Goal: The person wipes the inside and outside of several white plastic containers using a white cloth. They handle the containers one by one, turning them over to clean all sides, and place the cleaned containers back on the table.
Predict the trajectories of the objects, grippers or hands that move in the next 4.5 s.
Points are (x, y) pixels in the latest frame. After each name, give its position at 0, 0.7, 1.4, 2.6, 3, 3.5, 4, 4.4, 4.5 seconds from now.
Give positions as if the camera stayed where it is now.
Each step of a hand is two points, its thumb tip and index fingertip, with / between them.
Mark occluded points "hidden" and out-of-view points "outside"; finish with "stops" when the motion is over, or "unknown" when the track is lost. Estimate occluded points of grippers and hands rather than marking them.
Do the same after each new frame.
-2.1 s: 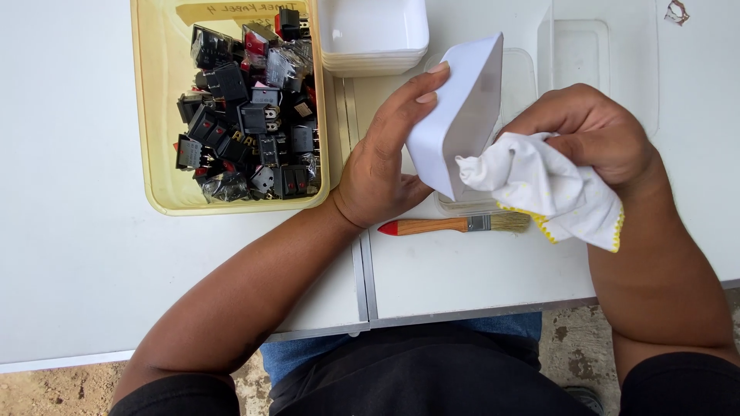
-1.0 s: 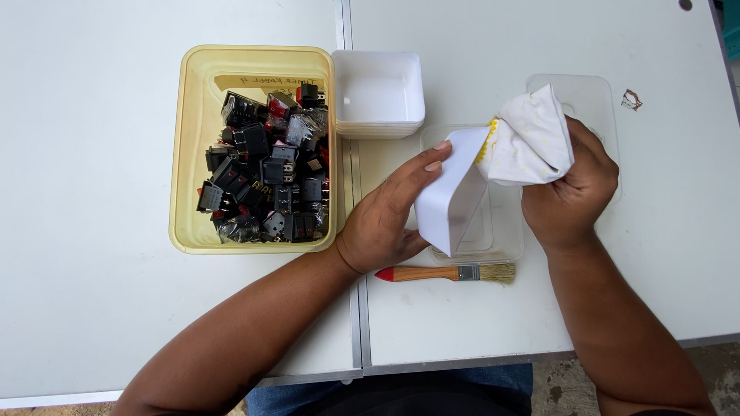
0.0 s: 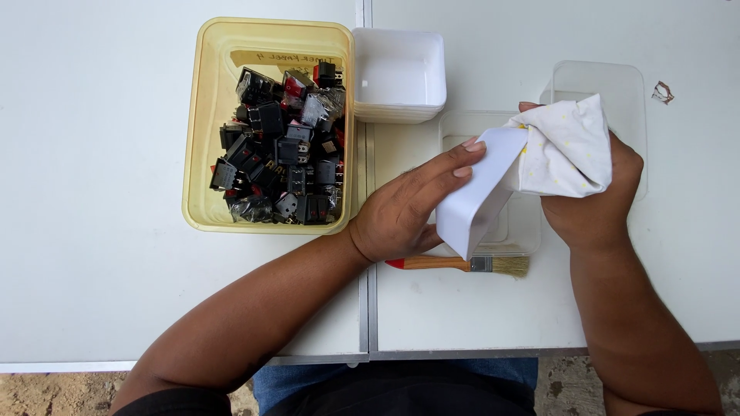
white cloth with yellow trim: (563, 148) (613, 106) (607, 109) (532, 180) (644, 124) (554, 132) (516, 190) (603, 118) (566, 125)
white plastic container: (480, 193) (468, 186) (465, 189) (486, 204) (567, 188) (515, 206) (482, 158) (475, 145) (473, 146)
left hand: (475, 227)/(467, 174) (472, 230)/(450, 158) (475, 232)/(459, 171) (473, 224)/(472, 173) (472, 283)/(464, 158) (481, 261)/(468, 165) (464, 207)/(466, 161) (466, 196)/(437, 140) (467, 198)/(430, 136)
right hand: (530, 150)/(539, 114) (687, 89)/(676, 38) (664, 79)/(643, 69) (521, 160)/(522, 148) (624, 143)/(618, 147) (629, 119)/(645, 99) (530, 176)/(515, 155) (595, 117)/(618, 90) (575, 125)/(588, 110)

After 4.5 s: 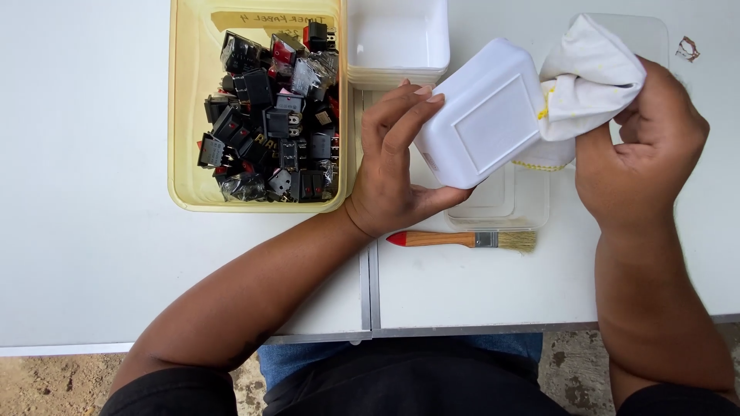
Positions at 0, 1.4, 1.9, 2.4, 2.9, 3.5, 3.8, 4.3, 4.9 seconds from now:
white cloth with yellow trim: (584, 87) (542, 100) (508, 106) (464, 173) (499, 150) (545, 173) (542, 207) (561, 63) (481, 50)
white plastic container: (480, 113) (475, 128) (463, 121) (465, 117) (458, 102) (471, 112) (529, 139) (478, 12) (398, 10)
clear plastic container: (499, 179) (499, 179) (499, 179) (499, 179) (499, 179) (499, 179) (499, 179) (497, 155) (473, 132)
left hand: (473, 171)/(432, 103) (474, 173)/(470, 120) (468, 165)/(445, 107) (471, 175)/(444, 105) (459, 168)/(389, 88) (416, 164)/(423, 89) (441, 163)/(466, 130) (489, 235)/(497, 240) (471, 215)/(482, 199)
right hand: (594, 86)/(610, 69) (572, 101)/(570, 81) (550, 118)/(510, 115) (505, 145)/(478, 146) (511, 143)/(496, 148) (539, 151)/(558, 142) (574, 127)/(571, 133) (552, 21)/(538, 28) (463, 5)/(454, 7)

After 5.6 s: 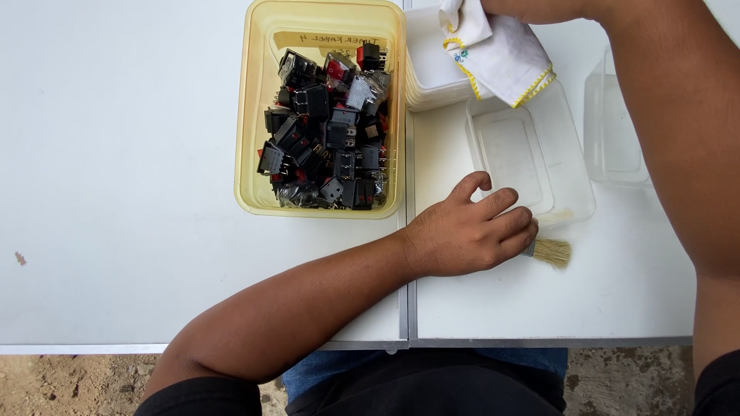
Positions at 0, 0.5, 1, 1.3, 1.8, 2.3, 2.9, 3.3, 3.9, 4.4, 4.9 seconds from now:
white cloth with yellow trim: hidden hidden (501, 50) (502, 47) (514, 68) (537, 107) (516, 110) (493, 117) (478, 107) (487, 115) (540, 93)
white plastic container: hidden hidden (440, 44) (441, 37) (452, 67) (468, 112) (445, 121) (443, 131) stops
stack of white plastic containers: hidden hidden (440, 62) (442, 56) (440, 56) (434, 57) (434, 57) (434, 57) (418, 62) (440, 62) (440, 62)
wooden-handled paintbrush: (528, 247) (513, 238) stops
left hand: (520, 235)/(525, 227) (515, 234)/(519, 231) (510, 232)/(518, 229) (509, 232)/(518, 229) (512, 232)/(519, 230) (521, 230)/(526, 228) (522, 218)/(520, 223) (513, 212)/(517, 220) (506, 203)/(510, 211) (506, 205)/(509, 209) (513, 221)/(512, 213)

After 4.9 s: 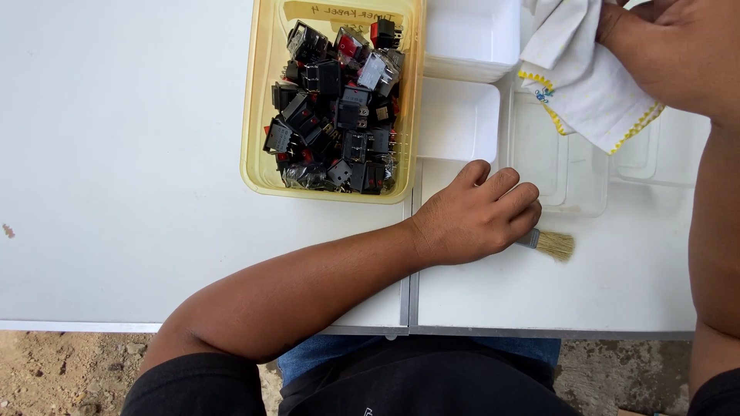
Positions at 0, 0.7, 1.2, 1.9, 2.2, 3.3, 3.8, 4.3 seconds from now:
white cloth with yellow trim: (584, 81) (557, 140) (562, 124) stops
white plastic container: (472, 23) (472, 23) (472, 23) (472, 23) (472, 23) (465, 12) (659, 73) (674, 161)
clear plastic container: (557, 144) (557, 144) (557, 144) (560, 107) (563, 100) stops
clear plastic container: (657, 139) (657, 139) (662, 104) (654, 116) (665, 113) stops
left hand: (523, 216)/(522, 208) (500, 195)/(518, 200) (499, 188)/(511, 196) (499, 184)/(536, 166) (528, 207)/(521, 210) (508, 230)/(505, 239) (546, 219)/(552, 192) (535, 208)/(508, 106)
right hand: (577, 11)/(565, 4) (565, 140)/(551, 105) (635, 154)/(617, 152) (617, 133)/(607, 136) (644, 114)/(641, 95) (464, 69)/(479, 63) (619, 99)/(608, 120) (548, 195)/(563, 173)

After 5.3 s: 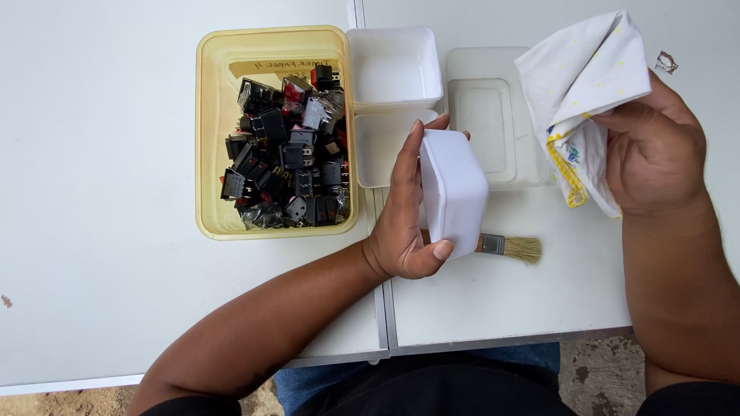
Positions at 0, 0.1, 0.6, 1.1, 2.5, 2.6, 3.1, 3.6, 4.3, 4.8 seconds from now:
white cloth with yellow trim: (582, 98) (529, 142) (490, 188) (528, 216) (515, 218) (508, 232) (530, 242) (517, 204) (508, 189) (502, 192)
white plastic container: (453, 193) (445, 186) (441, 191) (466, 203) (463, 247) (463, 259) (465, 225) (457, 213) (487, 241) (481, 254)
left hand: (446, 246)/(419, 126) (446, 234)/(414, 119) (425, 233)/(431, 116) (454, 251)/(447, 135) (441, 308)/(438, 219) (437, 317)/(437, 228) (478, 263)/(461, 267) (508, 256)/(522, 273) (468, 301)/(481, 183) (478, 300)/(486, 200)
right hand: (604, 110)/(595, 68) (570, 140)/(557, 86) (499, 178)/(502, 153) (559, 208)/(562, 179) (513, 210)/(500, 176) (495, 205)/(473, 186) (496, 192)/(457, 202) (506, 262)/(498, 194) (494, 221)/(492, 207) (485, 220)/(504, 199)

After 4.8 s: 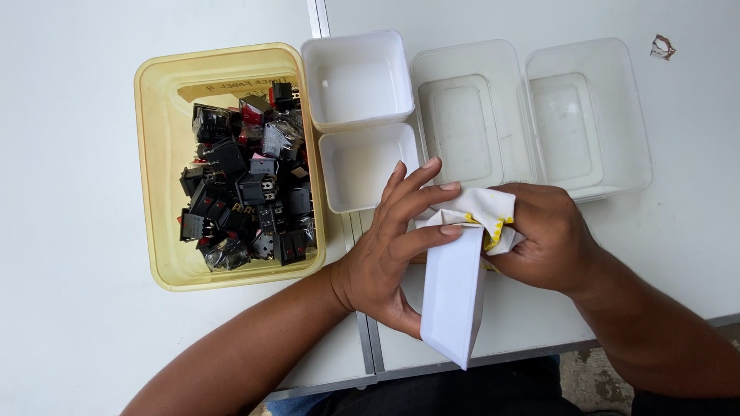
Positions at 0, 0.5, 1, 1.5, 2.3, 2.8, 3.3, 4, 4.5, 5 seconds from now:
white cloth with yellow trim: (480, 214) (487, 227) (583, 172) (488, 297) (500, 270) (494, 243) (502, 242) (501, 224) (638, 186) (633, 183)
white plastic container: (453, 295) (469, 294) (441, 259) (439, 247) (443, 256) (450, 274) (455, 270) (466, 273) (450, 251) (441, 247)
left hand: (455, 338)/(457, 235) (467, 305)/(472, 259) (448, 313)/(413, 251) (458, 295)/(417, 226) (464, 308)/(435, 224) (454, 304)/(419, 216) (461, 302)/(437, 212) (468, 304)/(450, 238) (456, 271)/(404, 256) (438, 281)/(391, 241)
right hand: (464, 242)/(484, 219) (485, 271)/(471, 218) (543, 206)/(602, 159) (466, 317)/(448, 274) (474, 260)/(477, 224) (497, 265)/(469, 191) (597, 215)/(496, 226) (517, 186)/(509, 199) (711, 143)/(682, 128) (605, 127)/(561, 117)

